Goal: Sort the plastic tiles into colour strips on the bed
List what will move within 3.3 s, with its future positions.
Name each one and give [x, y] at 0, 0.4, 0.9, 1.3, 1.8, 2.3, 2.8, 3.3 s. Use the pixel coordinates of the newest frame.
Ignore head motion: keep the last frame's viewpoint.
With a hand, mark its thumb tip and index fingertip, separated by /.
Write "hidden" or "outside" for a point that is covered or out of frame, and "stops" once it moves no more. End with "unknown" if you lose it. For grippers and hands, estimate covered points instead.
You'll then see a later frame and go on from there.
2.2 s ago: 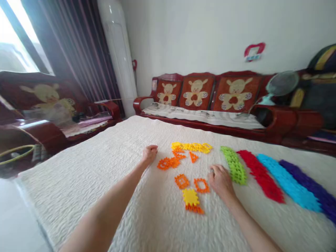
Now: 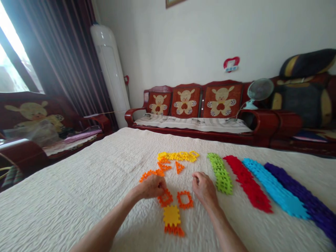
orange square window tile: [165, 197] [178, 168] [184, 162] stops
orange triangle tile with round hole: [174, 230] [174, 230] [174, 230] [174, 230] [174, 230] [174, 230] [172, 225] [168, 209]
solid yellow square tile: [172, 216] [172, 216] [172, 216] [172, 215] [169, 218] [180, 155] stops
left hand: [160, 192]/[163, 193] [172, 164]/[176, 165] [174, 190]/[177, 188] [172, 231]/[176, 212] [171, 218]/[173, 206] [183, 149]/[181, 147] outside/[191, 215] [184, 195]/[181, 189]

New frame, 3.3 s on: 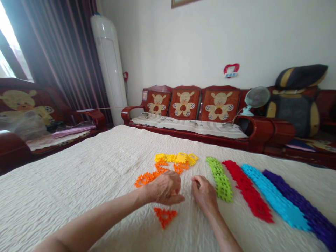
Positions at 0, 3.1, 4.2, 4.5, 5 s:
orange square window tile: [184, 166] [184, 166] [184, 166] [177, 178] [164, 188]
right hand: [196, 182]/[192, 180] [196, 182]/[192, 181] [182, 162]/[179, 158] [176, 180]/[173, 176] [170, 173]/[166, 165]

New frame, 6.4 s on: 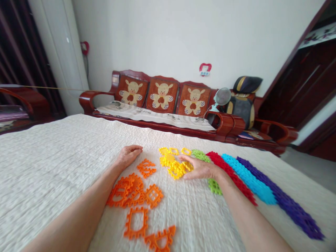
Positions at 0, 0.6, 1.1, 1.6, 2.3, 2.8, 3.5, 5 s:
yellow tile with oval hole: hidden hidden hidden hidden [179, 167] [184, 183] stops
right hand: [186, 176]/[178, 158] [183, 176]/[178, 159] [181, 167]/[178, 161] [189, 158]/[187, 158] [184, 161]/[181, 161] [181, 162]/[181, 163] [178, 156]/[175, 154] [182, 159]/[179, 156]

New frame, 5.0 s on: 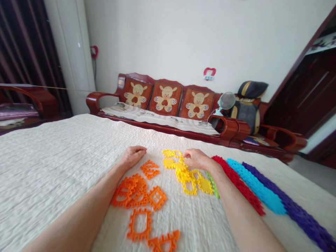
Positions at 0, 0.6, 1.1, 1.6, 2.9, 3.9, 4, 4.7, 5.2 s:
solid yellow square tile: [205, 185] [205, 185] [205, 185] [205, 185] [199, 168] [187, 155] stops
small solid yellow tile: hidden hidden [181, 149] [188, 151] [186, 155] hidden hidden hidden hidden
right hand: [186, 162]/[183, 159] [181, 168]/[182, 167] [179, 153]/[181, 147] [191, 156]/[189, 149] [201, 175]/[193, 158] [192, 181]/[191, 175] [193, 178]/[191, 171] [190, 158]/[190, 155] [185, 162]/[185, 155]

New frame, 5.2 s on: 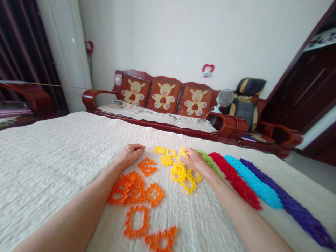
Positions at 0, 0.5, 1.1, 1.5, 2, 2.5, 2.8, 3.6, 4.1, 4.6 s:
yellow square frame tile: [183, 157] [183, 160] [188, 155] [186, 153] [186, 152] hidden hidden [184, 146] [187, 153] hidden
right hand: [183, 159]/[183, 152] [191, 163]/[188, 158] [186, 160]/[186, 155] [189, 158]/[186, 151] [182, 152]/[179, 144] [185, 156]/[177, 149] [186, 156]/[178, 150] [185, 149]/[184, 140] [188, 158]/[186, 148] [179, 157]/[172, 152]

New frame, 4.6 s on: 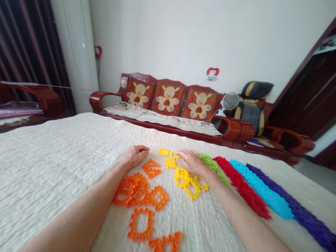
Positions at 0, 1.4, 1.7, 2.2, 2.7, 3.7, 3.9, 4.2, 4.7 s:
solid yellow square tile: [171, 163] [171, 163] [171, 163] [171, 163] [170, 164] [192, 161] [192, 158] [192, 160] [192, 162]
yellow square frame tile: [175, 155] [191, 154] [193, 156] [191, 158] [191, 158] hidden hidden hidden hidden
right hand: [183, 160]/[176, 155] [191, 160]/[186, 149] [195, 161]/[190, 150] [192, 162]/[186, 151] [172, 169]/[165, 160] [194, 166]/[188, 153] [193, 164]/[187, 151] [177, 157]/[170, 149] [180, 187]/[175, 177]

